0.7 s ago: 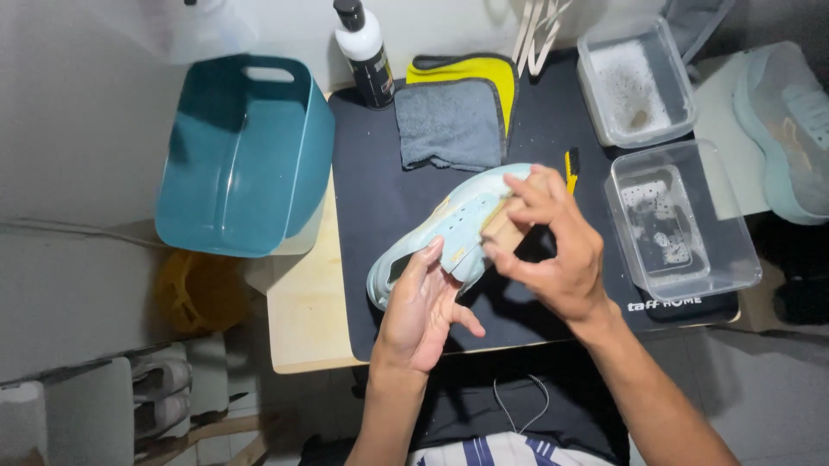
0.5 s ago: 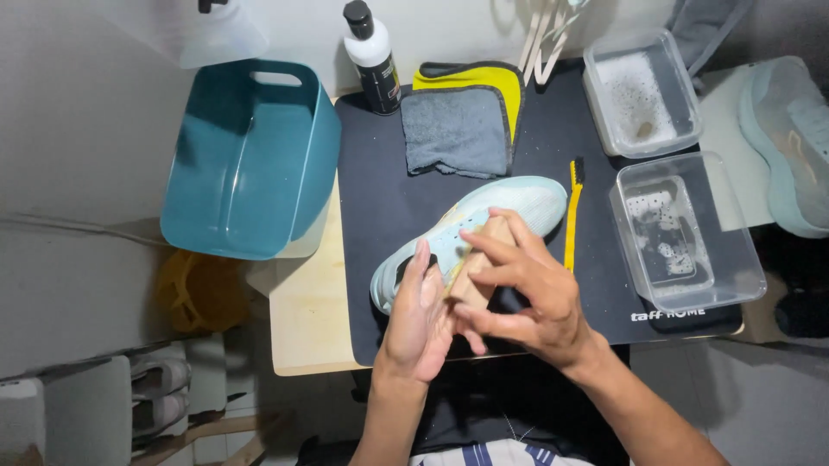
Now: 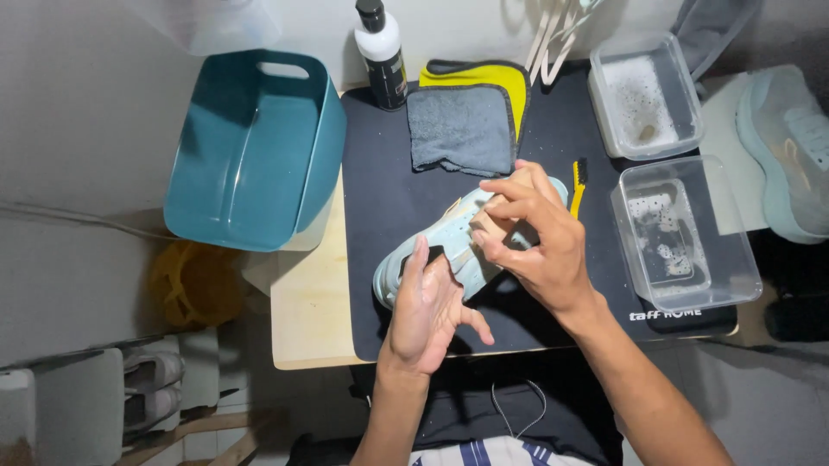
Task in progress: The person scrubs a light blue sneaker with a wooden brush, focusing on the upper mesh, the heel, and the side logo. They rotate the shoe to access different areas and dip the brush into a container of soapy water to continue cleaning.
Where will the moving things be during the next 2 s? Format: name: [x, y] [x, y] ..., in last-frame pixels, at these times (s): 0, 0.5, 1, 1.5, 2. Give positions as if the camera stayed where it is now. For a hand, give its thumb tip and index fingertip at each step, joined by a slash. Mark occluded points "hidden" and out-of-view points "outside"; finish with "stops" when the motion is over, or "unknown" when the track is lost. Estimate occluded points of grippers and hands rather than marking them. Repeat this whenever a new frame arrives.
wooden scrub brush: [503, 211] [467, 277] [460, 241] [457, 287] [475, 271]
left hand: [417, 223]/[502, 230] [421, 235]/[494, 251] [408, 237]/[497, 254] [419, 230]/[490, 238] [413, 250]/[478, 228]
right hand: [475, 230]/[488, 215] [447, 327]/[451, 304] [439, 281]/[445, 261] [439, 334]/[441, 305] [449, 309]/[463, 287]

